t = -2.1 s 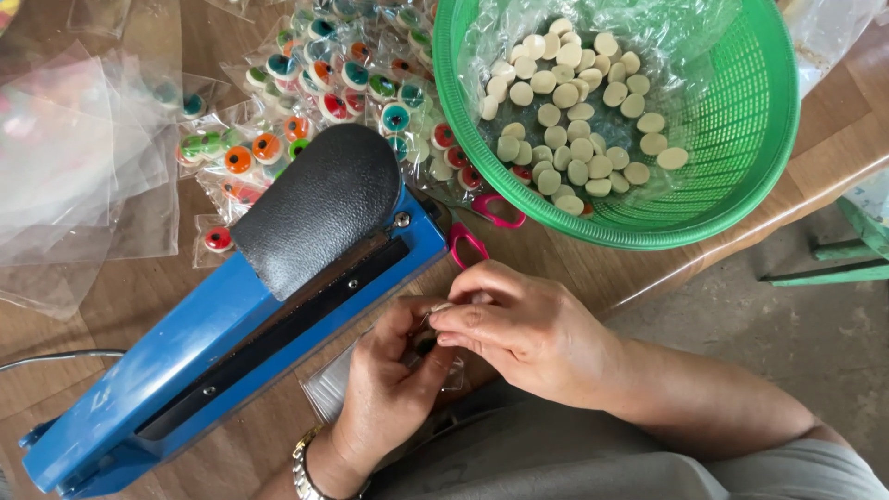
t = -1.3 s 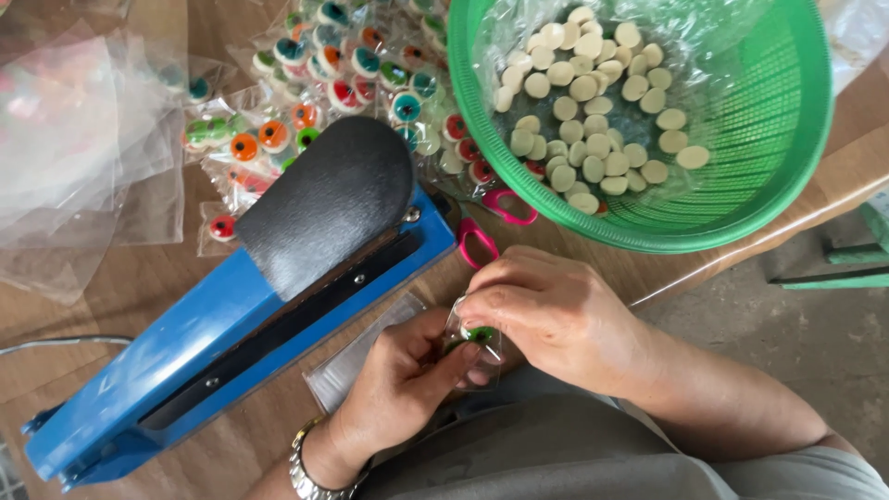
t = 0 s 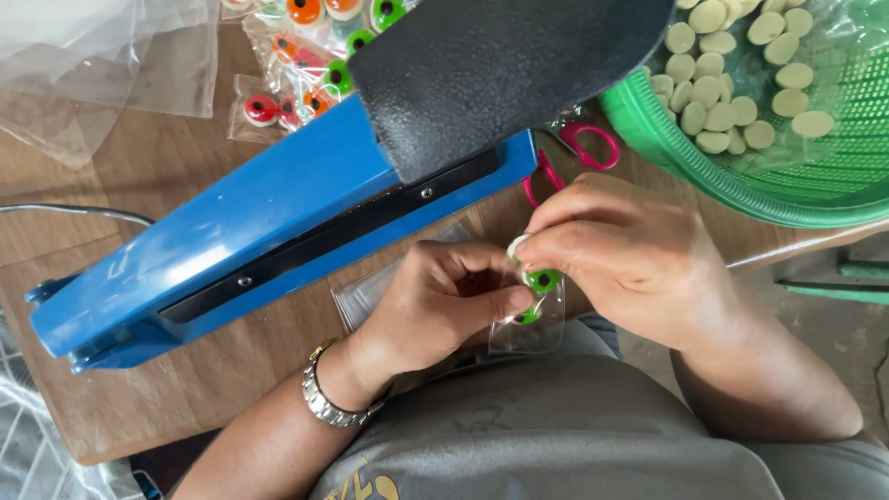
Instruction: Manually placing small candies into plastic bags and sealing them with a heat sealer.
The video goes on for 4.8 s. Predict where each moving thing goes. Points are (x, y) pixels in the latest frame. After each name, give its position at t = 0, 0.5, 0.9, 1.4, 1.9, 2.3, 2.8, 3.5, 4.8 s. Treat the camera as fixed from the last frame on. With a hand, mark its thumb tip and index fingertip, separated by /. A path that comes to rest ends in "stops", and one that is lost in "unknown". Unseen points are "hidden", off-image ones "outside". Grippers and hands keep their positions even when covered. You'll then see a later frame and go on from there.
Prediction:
small clear bag of green eyeball candies: (529, 303) (533, 284) (518, 288) (528, 278) (522, 280) (517, 293) (519, 279) (503, 298) (502, 288)
left hand: (530, 297)/(539, 287) (528, 294)/(533, 295) (526, 293)/(533, 284) (521, 292)/(536, 278) (526, 296)/(523, 283) (515, 295)/(514, 247) (533, 315)/(527, 287) (522, 286)/(519, 296) (507, 275)/(518, 250)
right hand: (530, 244)/(524, 253) (539, 232)/(535, 248) (514, 219)/(513, 232) (526, 216)/(522, 243) (513, 223)/(511, 248) (510, 221)/(507, 248) (518, 226)/(518, 235) (505, 279)/(517, 259) unknown

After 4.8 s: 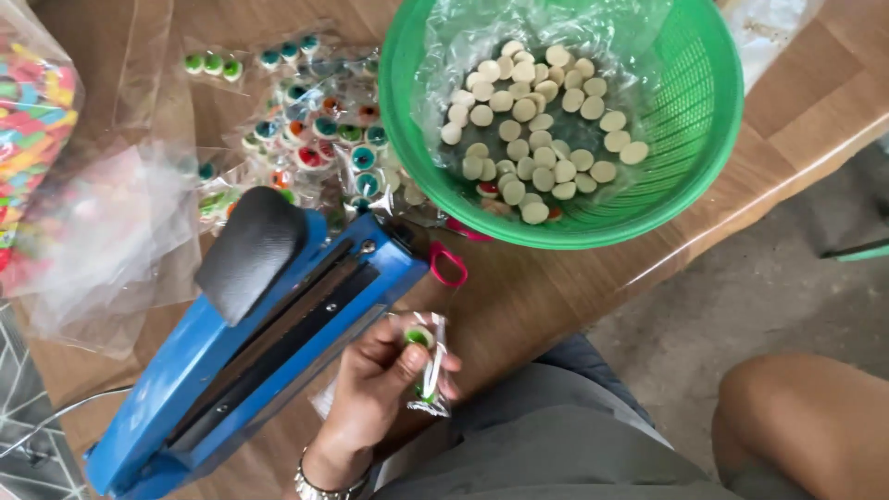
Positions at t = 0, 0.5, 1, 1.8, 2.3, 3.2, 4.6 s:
small clear bag of green eyeball candies: (425, 364) (486, 308) (450, 347) (369, 405) (393, 378) (377, 380) (372, 399)
left hand: (421, 353)/(436, 328) (480, 302)/(479, 279) (447, 323)/(451, 303) (338, 412)/(326, 389) (408, 422)/(385, 388) (392, 412)/(369, 390) (395, 431)/(370, 383)

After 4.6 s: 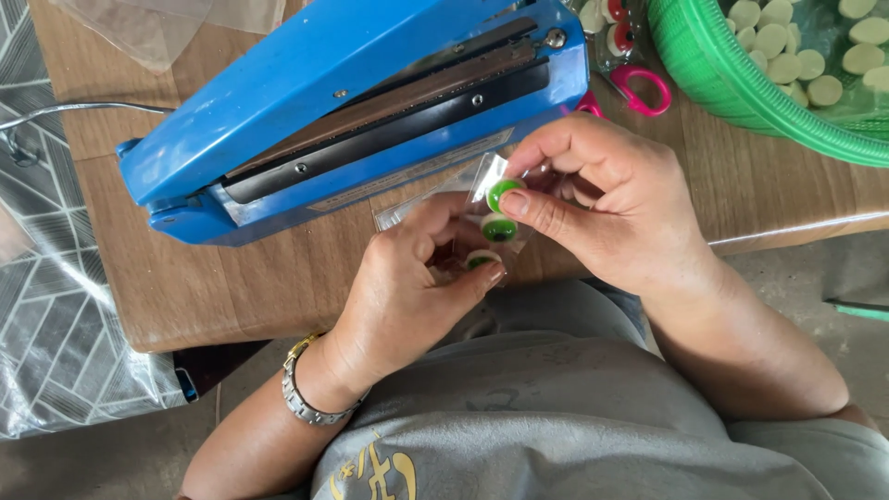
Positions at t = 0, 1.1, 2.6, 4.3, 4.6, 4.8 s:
small clear bag of green eyeball candies: (495, 222) (484, 229) (478, 224) (431, 160) stops
left hand: (499, 268)/(489, 206) (499, 264)/(479, 208) (464, 214)/(474, 198) (457, 184)/(476, 199) (461, 196)/(476, 198) (459, 195)/(477, 200)
right hand: (499, 203)/(511, 175) (495, 205)/(513, 146) (502, 181)/(531, 124) unknown

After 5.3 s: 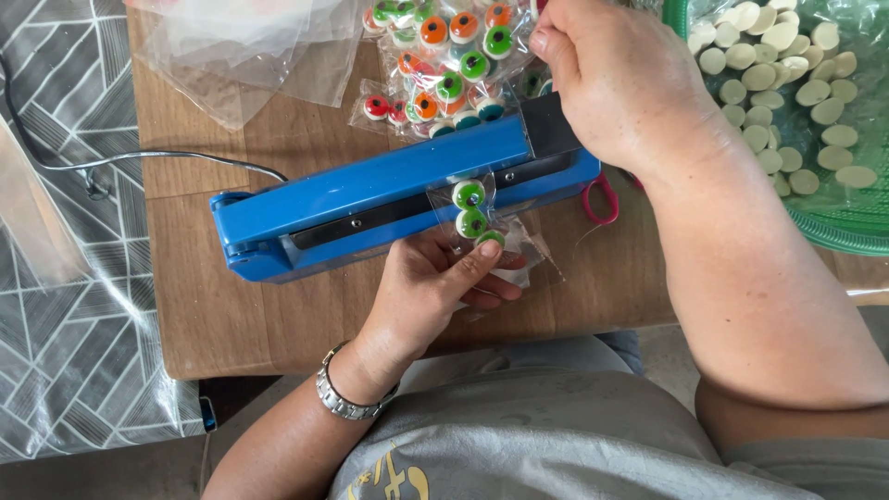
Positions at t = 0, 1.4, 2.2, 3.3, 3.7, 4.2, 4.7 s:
small clear bag of green eyeball candies: (472, 217) (471, 212) (462, 232) (493, 216) (517, 257) (521, 270) (517, 259)
left hand: (497, 244)/(511, 253) (491, 244)/(508, 258) (492, 246)/(478, 277) (510, 266)/(517, 241) (511, 296)/(481, 313) (508, 297)/(501, 288) (519, 312)/(500, 263)
right hand: (537, 35)/(557, 58) (637, 117)/(718, 19) (430, 306)/(414, 189) (553, 225)/(537, 187) (551, 224)/(546, 210) (507, 281)/(532, 215) (513, 271)/(539, 193)

